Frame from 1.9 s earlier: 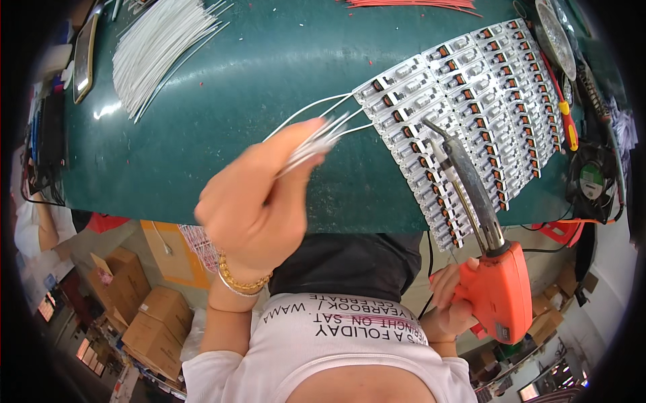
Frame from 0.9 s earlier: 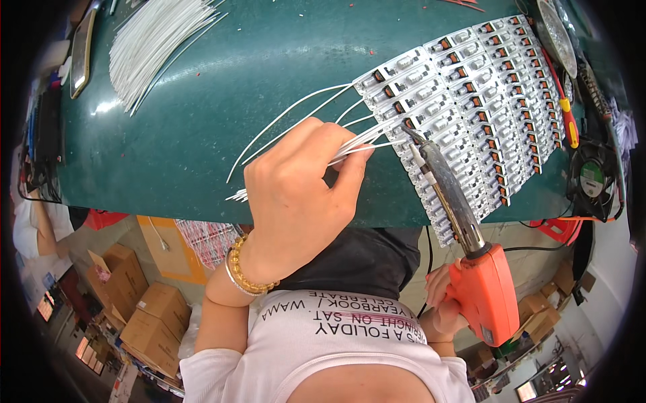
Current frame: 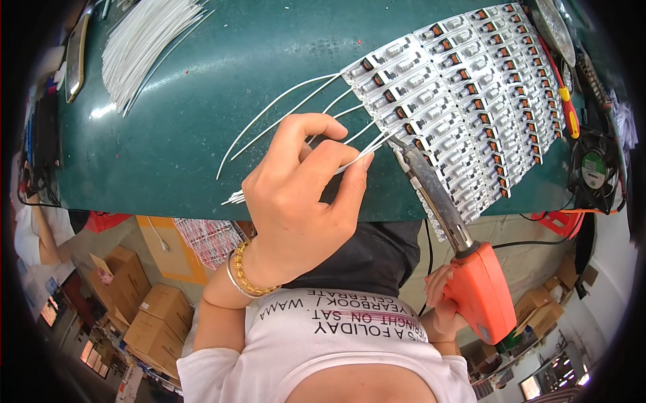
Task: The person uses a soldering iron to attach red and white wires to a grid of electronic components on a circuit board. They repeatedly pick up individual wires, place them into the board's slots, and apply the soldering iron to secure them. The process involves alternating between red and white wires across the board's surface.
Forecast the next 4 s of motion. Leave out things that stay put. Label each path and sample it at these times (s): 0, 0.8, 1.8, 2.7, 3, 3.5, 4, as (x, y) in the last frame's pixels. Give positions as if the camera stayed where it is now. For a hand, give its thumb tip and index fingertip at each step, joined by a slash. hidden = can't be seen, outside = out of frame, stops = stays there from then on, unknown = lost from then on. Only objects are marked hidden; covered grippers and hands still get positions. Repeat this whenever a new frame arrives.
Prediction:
orange soldering gun: (474, 268) (480, 284) (490, 287) (478, 294) (479, 292) (479, 294) (473, 294)
bunch of white wires: (343, 164) (360, 169) (355, 175) (355, 192) (357, 192) (370, 198) (375, 198)
left hand: (356, 158)/(350, 159) (364, 166)/(364, 161) (355, 171)/(356, 170) (364, 179)/(363, 183) (364, 181)/(364, 182) (376, 189)/(379, 187) (379, 187)/(386, 183)
right hand: (429, 304)/(434, 301) (431, 313)/(439, 292) (448, 328)/(463, 263) (432, 325)/(436, 305) (428, 308)/(431, 297) (437, 317)/(435, 299) (424, 316)/(434, 299)

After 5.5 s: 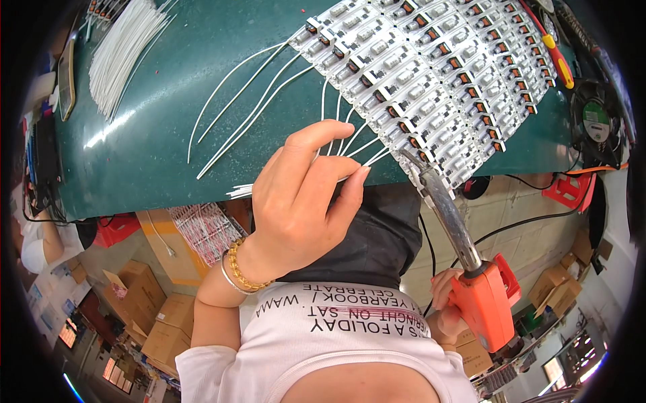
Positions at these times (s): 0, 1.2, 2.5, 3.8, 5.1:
orange soldering gun: (477, 282) (475, 285) (524, 253) (476, 287) (501, 280)
bunch of white wires: (348, 175) (359, 188) hidden hidden hidden
single white wire: hidden hidden (277, 42) (372, 204) (373, 192)
left hand: (352, 170)/(344, 166) (354, 182)/(359, 178) (259, 42)/(256, 38) (364, 196)/(373, 195) (223, 123)/(215, 125)
right hand: (434, 310)/(437, 302) (432, 312)/(438, 296) (490, 287)/(483, 260) (440, 329)/(442, 302) (468, 320)/(481, 260)

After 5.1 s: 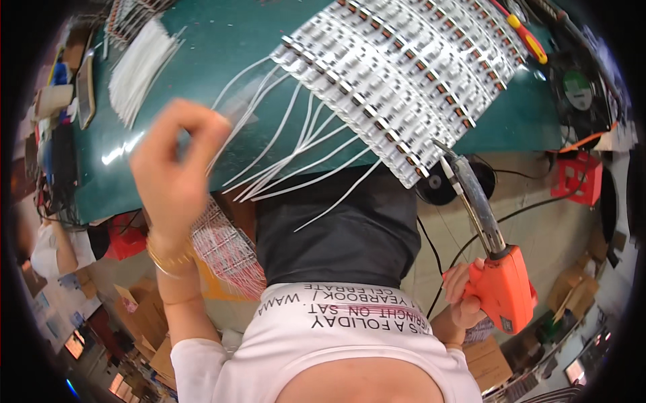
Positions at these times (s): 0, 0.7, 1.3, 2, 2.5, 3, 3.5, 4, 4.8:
orange soldering gun: (500, 268) (472, 280) (477, 284) (472, 289) (492, 287) (585, 206) (573, 104) (535, 149) (479, 199)
small bunch of white wires: (224, 123) (360, 196) (359, 196) (368, 201) (363, 203) (163, 53) (153, 75) stops
bunch of red wires: hidden hidden hidden hidden hidden hidden outside (245, 55) (267, 89)
left hand: (223, 121)/(217, 122) (351, 204)/(341, 212) (348, 202)/(343, 211) (356, 211)/(352, 213) (349, 214)/(343, 214) (158, 67)/(153, 70) outside (244, 56)/(236, 59) (269, 93)/(256, 98)
right hand: (467, 312)/(476, 250) (444, 313)/(443, 291) (439, 314)/(437, 293) (437, 325)/(441, 304) (459, 329)/(454, 296) (553, 249)/(572, 220) (549, 156)/(558, 137) (508, 216)/(492, 142) (425, 247)/(426, 226)

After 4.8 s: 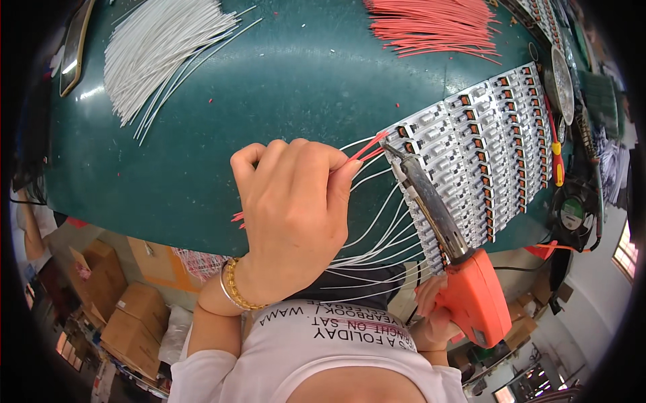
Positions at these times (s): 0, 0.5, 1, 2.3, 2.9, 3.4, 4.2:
orange soldering gun: (467, 273) (477, 281) (466, 284) (466, 293) (467, 298) (462, 302) (462, 301)
bunch of red wires: (348, 162) (346, 160) (353, 166) (365, 188) (369, 184) (372, 205) (373, 207)
left hand: (346, 164)/(337, 172) (342, 162)/(333, 169) (346, 168)/(337, 175) (362, 189)/(357, 196) (361, 187)/(358, 194) (361, 207)/(360, 217) (360, 207)/(361, 217)
right hand: (416, 299)/(421, 283) (429, 327)/(446, 271) (415, 304)/(423, 293) (414, 314)/(419, 299) (420, 332)/(442, 284) (414, 318)/(417, 305) (417, 335)/(427, 298)

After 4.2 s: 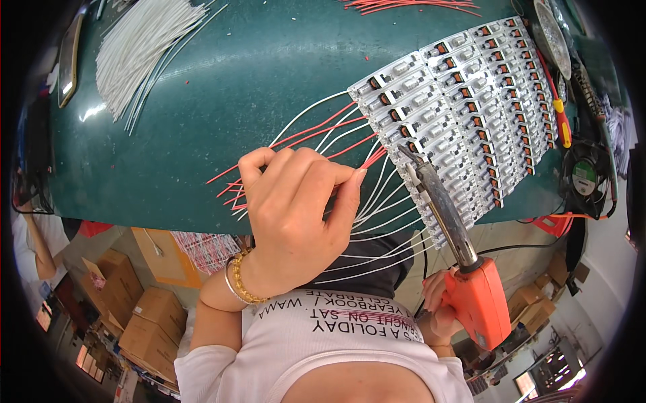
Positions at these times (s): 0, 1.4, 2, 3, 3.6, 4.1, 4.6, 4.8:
orange soldering gun: (474, 279) (476, 286) (471, 287) (478, 297) (462, 297) (471, 301) (505, 289) (504, 285)
bunch of red wires: (358, 170) (349, 190) (353, 201) (353, 199) (359, 208) (354, 209) (332, 204) (332, 204)
left hand: (345, 172)/(345, 181) (351, 184)/(356, 184) (361, 190)/(362, 196) (362, 196)/(363, 201) (366, 203)/(367, 206) (364, 204)/(364, 204) outside outside
right hand: (426, 318)/(437, 277) (420, 311)/(430, 297) (430, 314)/(427, 298) (430, 331)/(450, 282) (423, 314)/(427, 300) (427, 318)/(427, 306) (471, 326)/(486, 271) (473, 317)/(483, 266)

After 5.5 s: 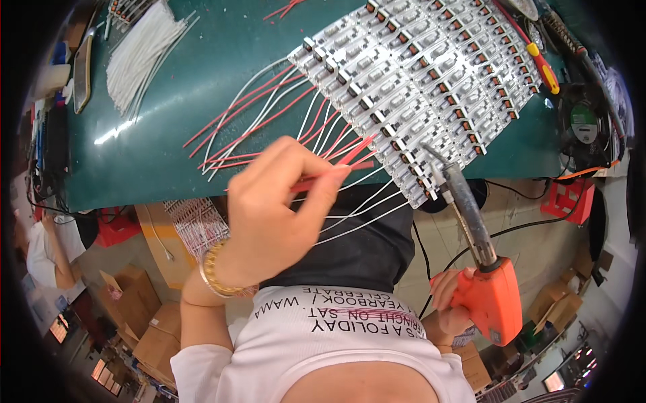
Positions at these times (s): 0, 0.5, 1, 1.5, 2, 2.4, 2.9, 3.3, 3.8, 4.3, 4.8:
orange soldering gun: (491, 279) (469, 272) (478, 279) (479, 287) (472, 283) (473, 286) (479, 294) (466, 287) (473, 291) (473, 292) (528, 281)
bunch of red wires: (333, 169) (339, 172) (339, 173) (351, 184) (353, 183) (352, 184) (362, 196) stops
left hand: (334, 166)/(322, 171) (343, 171)/(332, 178) (345, 173)/(332, 178) (347, 184)/(343, 184) (345, 186)/(344, 187) (342, 186)/(341, 187) (354, 194)/(355, 190) (351, 194)/(354, 190) (354, 192)/(356, 190) (352, 193)/(355, 189) (352, 198)/(354, 192)
right hand: (449, 331)/(460, 262) (435, 300)/(425, 283) (429, 295)/(433, 288) (445, 332)/(453, 270) (435, 308)/(431, 291) (425, 317)/(440, 287) (449, 330)/(434, 309) (432, 311)/(432, 297) (432, 322)/(431, 302) (427, 321)/(430, 302) (497, 303)/(513, 252)

